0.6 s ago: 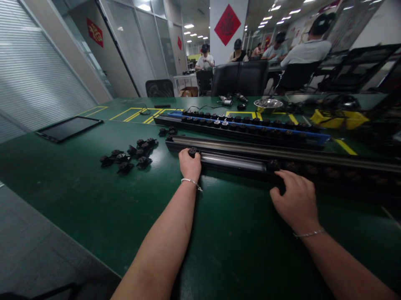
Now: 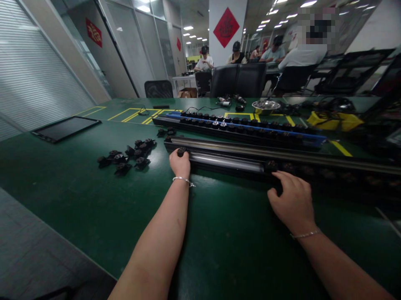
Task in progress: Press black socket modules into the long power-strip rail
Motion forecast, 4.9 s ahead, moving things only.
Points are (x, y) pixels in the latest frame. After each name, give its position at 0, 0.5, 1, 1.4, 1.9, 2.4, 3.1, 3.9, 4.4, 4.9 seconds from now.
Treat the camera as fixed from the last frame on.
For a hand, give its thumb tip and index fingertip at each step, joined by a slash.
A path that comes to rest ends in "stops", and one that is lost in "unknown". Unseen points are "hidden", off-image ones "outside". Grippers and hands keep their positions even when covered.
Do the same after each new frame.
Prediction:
black socket module: (181, 152) (161, 155) (160, 157) stops
black socket module: (271, 167) (271, 167) (271, 167) (270, 166) (262, 165) (254, 164) (252, 163) (246, 162) (239, 161) (234, 160)
left hand: (184, 153)/(182, 150) (164, 155)/(160, 152) (170, 153)/(162, 143) (244, 184)/(251, 169) (247, 191)/(260, 174) (250, 190)/(259, 169) (251, 187)/(259, 169) (248, 187)/(255, 166) (246, 183)/(248, 164) (248, 177)/(242, 161)
right hand: (273, 187)/(272, 173) (273, 188)/(271, 173) (274, 188)/(274, 171) (273, 189)/(272, 170) (268, 191)/(266, 172) (268, 192)/(259, 170) (269, 190)/(266, 173) stops

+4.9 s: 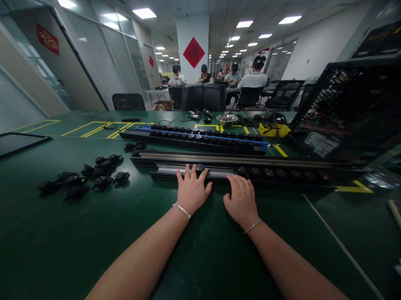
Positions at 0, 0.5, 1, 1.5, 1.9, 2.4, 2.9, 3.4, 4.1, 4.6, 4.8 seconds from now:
black socket module: (200, 168) (194, 168) (187, 168) (177, 167) (165, 167) (163, 167) (153, 166) (140, 169) (109, 174) stops
left hand: (212, 183)/(207, 169) (204, 179)/(201, 169) (195, 174)/(194, 169) (183, 171)/(183, 169) (174, 178)/(173, 167) (170, 175)/(169, 166) (161, 172)/(160, 165) (146, 170)/(147, 169) (119, 171)/(118, 173) (163, 172)/(160, 162) (189, 186)/(189, 172)

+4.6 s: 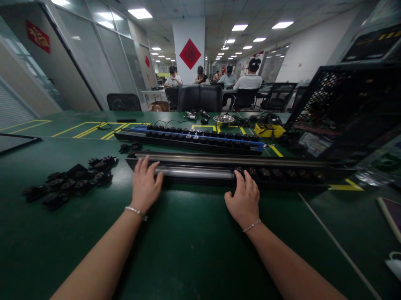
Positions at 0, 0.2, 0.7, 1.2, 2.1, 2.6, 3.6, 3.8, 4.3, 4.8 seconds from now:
black socket module: (239, 172) (238, 172) (233, 172) (227, 172) (220, 172) (220, 171) (216, 170) (214, 170) (210, 170) hidden
left hand: (160, 173)/(157, 163) (186, 187)/(187, 172) (186, 190)/(188, 174) (185, 190)/(189, 173) (225, 193)/(228, 173) (224, 193)/(227, 174) (219, 191)/(222, 173) (218, 190)/(220, 173) (214, 190)/(216, 173) unknown
right hand: (233, 191)/(236, 172) (232, 191)/(236, 172) (230, 191)/(231, 174) (228, 193)/(226, 173) (230, 192)/(228, 174) stops

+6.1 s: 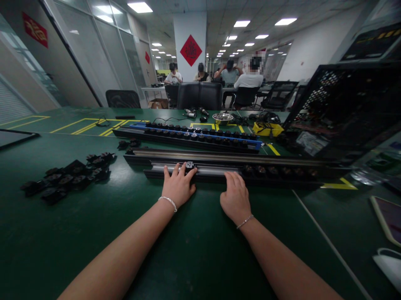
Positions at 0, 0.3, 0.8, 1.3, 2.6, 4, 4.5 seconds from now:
black socket module: (190, 166) (189, 166) (187, 166) (185, 166) (178, 167) (165, 166) (164, 165)
left hand: (194, 184)/(196, 169) (193, 184)/(195, 169) (192, 184)/(194, 169) (188, 184)/(190, 170) (183, 181)/(186, 170) (169, 173)/(172, 168) (167, 172)/(170, 168)

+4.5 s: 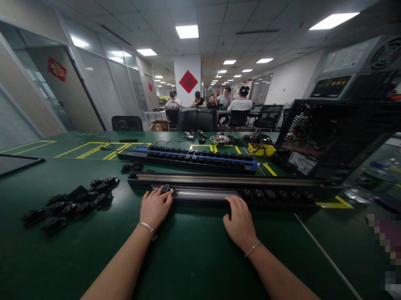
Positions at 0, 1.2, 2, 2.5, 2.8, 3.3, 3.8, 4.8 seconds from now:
black socket module: (167, 189) (166, 189) (155, 188) (151, 188) (148, 188) (138, 189) (133, 190) (123, 194)
left hand: (170, 196)/(172, 191) (168, 196)/(171, 191) (159, 193)/(161, 191) (154, 192)/(158, 189) (151, 192)/(154, 189) (141, 191)/(145, 189) unknown
right hand: (231, 214)/(226, 199) (229, 217)/(221, 199) (228, 214)/(222, 199) (228, 213)/(222, 199) (228, 214)/(222, 198) (228, 214)/(222, 198) (228, 214)/(222, 199) (236, 209)/(235, 190)

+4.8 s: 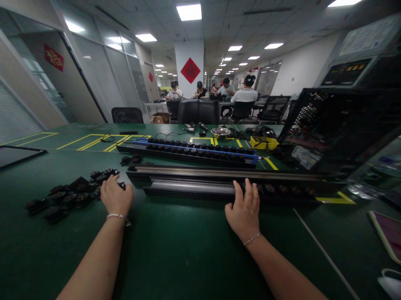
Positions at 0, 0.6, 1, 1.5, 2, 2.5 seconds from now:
black socket module: (244, 187) (232, 187) (230, 188) (222, 187) (216, 189) (217, 188)
left hand: (129, 183)/(121, 175) (190, 207)/(198, 193) (200, 213)/(207, 195) (217, 214)/(221, 194) (221, 207)/(225, 189) (220, 204)/(226, 189)
right hand: (234, 202)/(234, 183) (230, 204)/(227, 185) (229, 204)/(226, 184) (225, 205)/(221, 185) stops

